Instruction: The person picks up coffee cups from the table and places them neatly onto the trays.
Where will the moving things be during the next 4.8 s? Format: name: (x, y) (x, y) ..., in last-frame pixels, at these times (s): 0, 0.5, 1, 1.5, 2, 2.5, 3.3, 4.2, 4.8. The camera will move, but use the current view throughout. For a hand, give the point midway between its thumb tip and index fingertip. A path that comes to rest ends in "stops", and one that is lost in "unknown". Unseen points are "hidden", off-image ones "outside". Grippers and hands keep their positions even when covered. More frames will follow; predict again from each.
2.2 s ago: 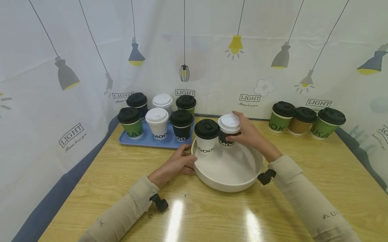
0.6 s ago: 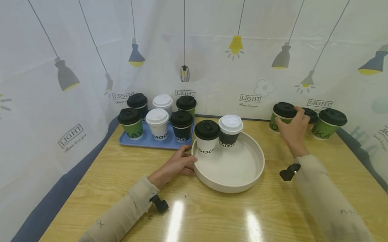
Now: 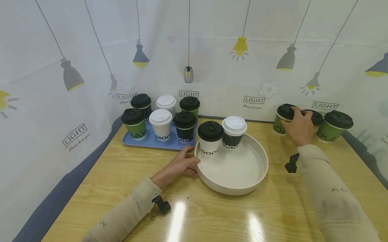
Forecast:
green coffee cup with black lid: (284, 119) (282, 121) (279, 126) (280, 133) (279, 133) (274, 128) (227, 151) (216, 159) (213, 159)
right hand: (283, 112) (281, 113) (279, 119) (278, 126) (275, 125) (270, 122) (224, 145) (214, 151) (213, 154)

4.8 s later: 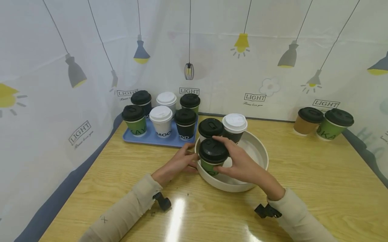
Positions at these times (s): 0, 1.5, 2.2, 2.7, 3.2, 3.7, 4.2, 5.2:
brown coffee cup with black lid: (307, 121) (307, 121) (307, 121) (307, 120) (302, 123) (293, 134) (287, 139) (271, 131)
right hand: (213, 151) (285, 115) (306, 112) (303, 117) (298, 119) (288, 128) (281, 130) (268, 126)

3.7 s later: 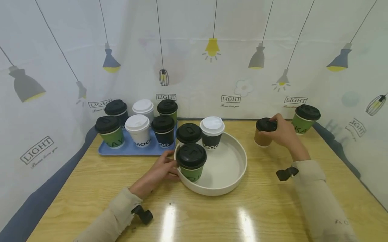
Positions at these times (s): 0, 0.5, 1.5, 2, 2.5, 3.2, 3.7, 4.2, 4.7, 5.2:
brown coffee cup with black lid: (265, 132) (260, 137) (241, 132) (233, 141) (231, 145) (231, 145) (232, 140) stops
right hand: (263, 126) (257, 129) (242, 126) (232, 134) (230, 137) (230, 139) (237, 128) (274, 117) (302, 111) (296, 112)

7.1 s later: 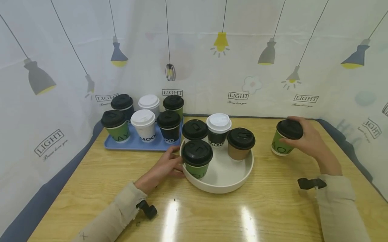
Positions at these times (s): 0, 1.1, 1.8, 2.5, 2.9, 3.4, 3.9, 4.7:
black coffee cup with white lid: (218, 130) (218, 130) (218, 130) (218, 130) (218, 130) (218, 130) (224, 122) (230, 108)
green coffee cup with black lid: (197, 159) (197, 159) (197, 159) (197, 159) (197, 159) (197, 159) (199, 146) (205, 126)
brown coffee cup with black lid: (240, 144) (240, 144) (240, 144) (240, 144) (240, 144) (240, 144) (244, 137) (250, 121)
green coffee cup with black lid: (286, 137) (257, 147) (227, 160) (226, 161) (226, 161) (226, 161) (227, 151) (229, 132)
round white tray: (218, 162) (218, 162) (218, 162) (218, 162) (218, 162) (216, 164) (219, 154) (223, 135)
white coffee cup with black lid: (195, 132) (195, 132) (195, 132) (195, 132) (195, 132) (195, 132) (201, 122) (208, 107)
left hand: (184, 152) (184, 151) (184, 151) (184, 151) (184, 151) (183, 151) (185, 147) (197, 142)
right hand: (280, 128) (250, 142) (221, 156) (234, 148) (254, 153) (245, 157) (247, 153) (248, 144)

